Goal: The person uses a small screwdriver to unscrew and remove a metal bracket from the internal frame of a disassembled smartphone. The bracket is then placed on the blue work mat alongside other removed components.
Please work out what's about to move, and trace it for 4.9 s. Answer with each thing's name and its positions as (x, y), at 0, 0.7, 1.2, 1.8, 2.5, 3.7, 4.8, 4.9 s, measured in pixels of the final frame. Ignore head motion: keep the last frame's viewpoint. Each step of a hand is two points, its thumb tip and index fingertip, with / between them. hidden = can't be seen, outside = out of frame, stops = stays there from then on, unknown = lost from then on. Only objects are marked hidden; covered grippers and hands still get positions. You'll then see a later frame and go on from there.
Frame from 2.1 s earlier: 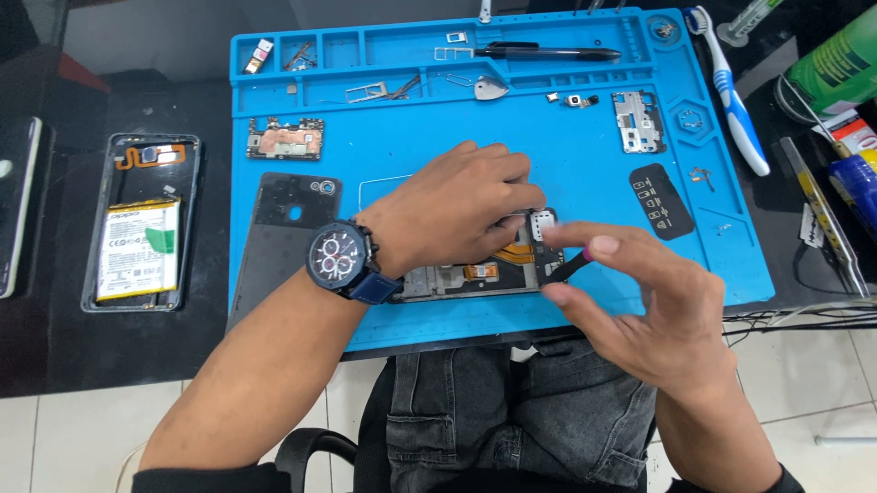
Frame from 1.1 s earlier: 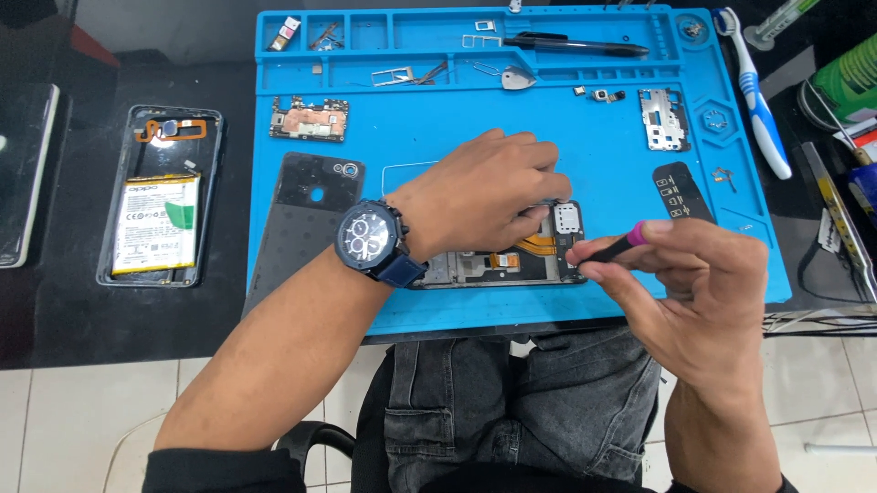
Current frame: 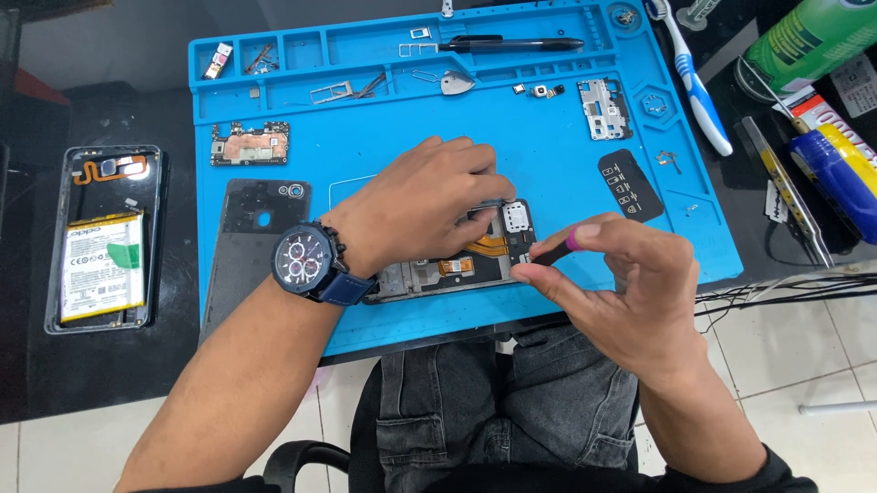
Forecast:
small black screwdriver with pink cap: (551, 255) (535, 258) (668, 238) (823, 204) (836, 214) (621, 186) (612, 183) (612, 180)
left hand: (493, 214)/(507, 200) (493, 214)/(507, 202) (491, 212)/(507, 199) (492, 211)/(508, 201) (493, 212)/(509, 201) (523, 222)/(519, 214) (516, 214)/(508, 210) (516, 213)/(508, 211)
right hand: (519, 283)/(582, 241) (527, 284)/(560, 246) (626, 244)/(648, 215) (803, 189)/(817, 194) (816, 194)/(825, 202) (591, 180)/(667, 174) (592, 190)/(654, 145) (592, 189)/(669, 126)

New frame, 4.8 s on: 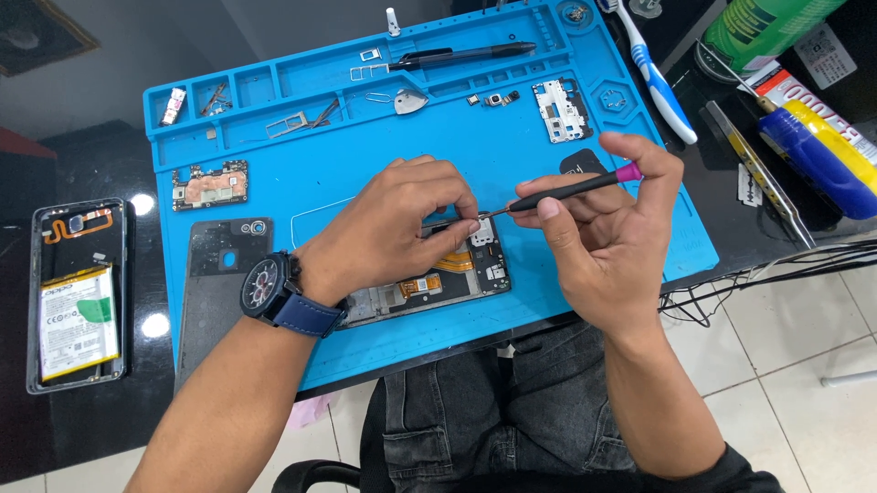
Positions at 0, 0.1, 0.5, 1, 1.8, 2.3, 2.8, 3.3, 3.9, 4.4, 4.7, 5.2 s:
small black screwdriver with pink cap: (565, 192) (564, 190) (581, 192) (546, 211) (536, 216) (518, 211) (493, 211) (495, 207) (499, 214) (485, 218) (510, 221) (497, 215)
right hand: (547, 201)/(601, 151) (546, 200)/(613, 130) (565, 196)/(640, 157) (532, 228)/(588, 166) (520, 232)/(571, 190) (509, 237)/(544, 176) (486, 236)/(494, 179) (485, 233)/(496, 174) (479, 235)/(503, 190) (464, 238)/(483, 193) (480, 245)/(540, 201) (487, 236)/(510, 196)

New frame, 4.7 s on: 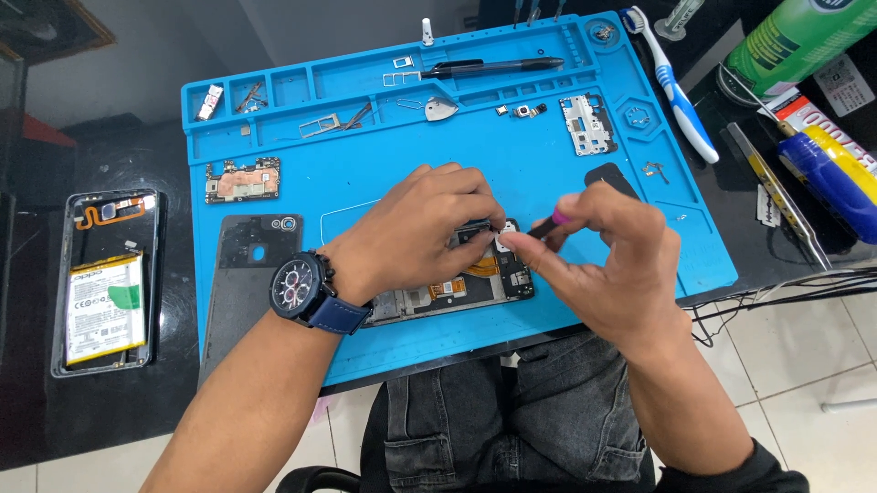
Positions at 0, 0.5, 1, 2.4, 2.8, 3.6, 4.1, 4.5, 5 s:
small black screwdriver with pink cap: (541, 229) (531, 222) (531, 213) (544, 214) (537, 221) (540, 217) (570, 210) (803, 229) (797, 210)
right hand: (508, 251)/(574, 211) (518, 243)/(548, 204) (519, 235)/(548, 188) (529, 235)/(568, 189) (527, 238)/(556, 202) (526, 242)/(569, 190) (536, 234)/(650, 161) (773, 209)/(809, 216) (772, 191)/(800, 201)

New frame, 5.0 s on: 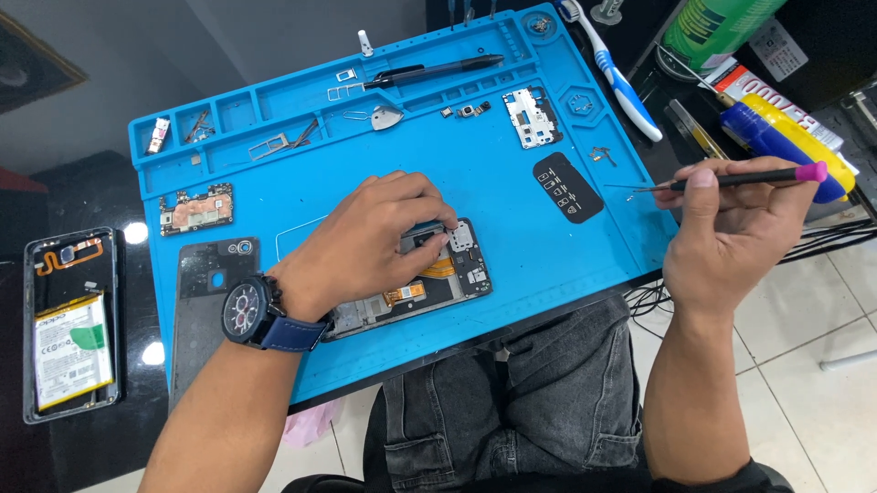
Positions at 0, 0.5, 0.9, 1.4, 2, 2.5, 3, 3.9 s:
right hand: (707, 163)/(734, 170) (713, 164)/(734, 171) (708, 164)/(732, 171) (715, 163)/(735, 173) (721, 162)/(748, 167) (719, 164)/(751, 161) (722, 166)/(757, 160) (721, 167)/(759, 161)

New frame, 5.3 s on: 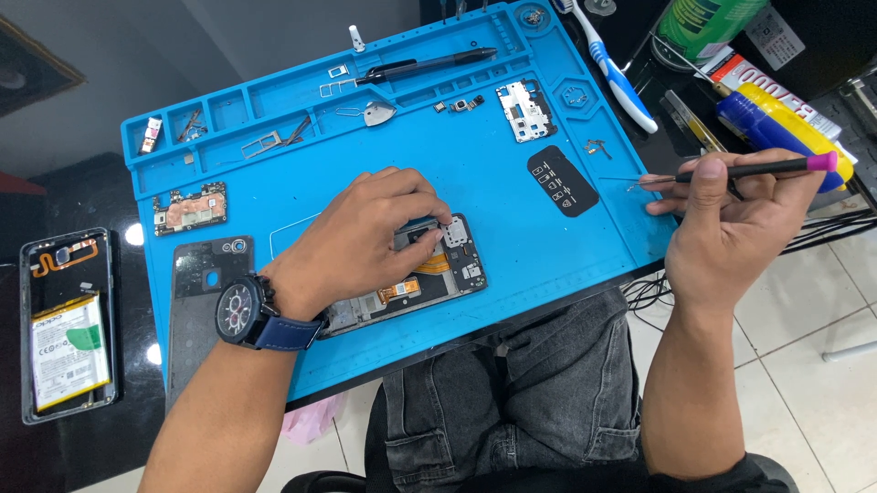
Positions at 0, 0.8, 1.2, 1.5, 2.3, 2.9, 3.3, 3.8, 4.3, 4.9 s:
right hand: (718, 156)/(752, 151) (739, 156)/(760, 167) (725, 153)/(753, 160) (716, 151)/(742, 158) stops

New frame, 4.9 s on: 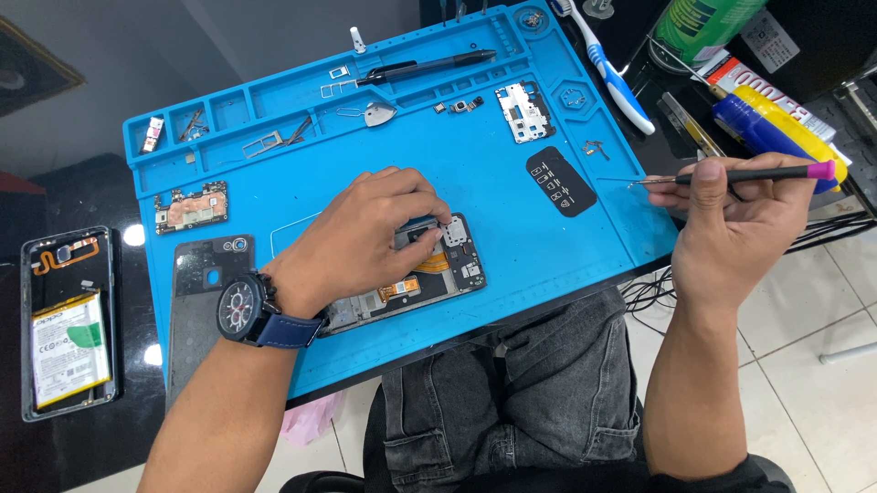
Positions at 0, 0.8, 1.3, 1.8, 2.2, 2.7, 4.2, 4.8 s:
small black screwdriver with pink cap: (737, 175) (732, 171) (731, 172) (731, 172) (729, 172) stops
right hand: (712, 154)/(739, 162) (711, 153)/(737, 163) (711, 155)/(738, 162) (707, 154)/(739, 163) (706, 153)/(736, 162) (701, 151)/(729, 160) (683, 151)/(727, 159) (696, 152)/(729, 163)

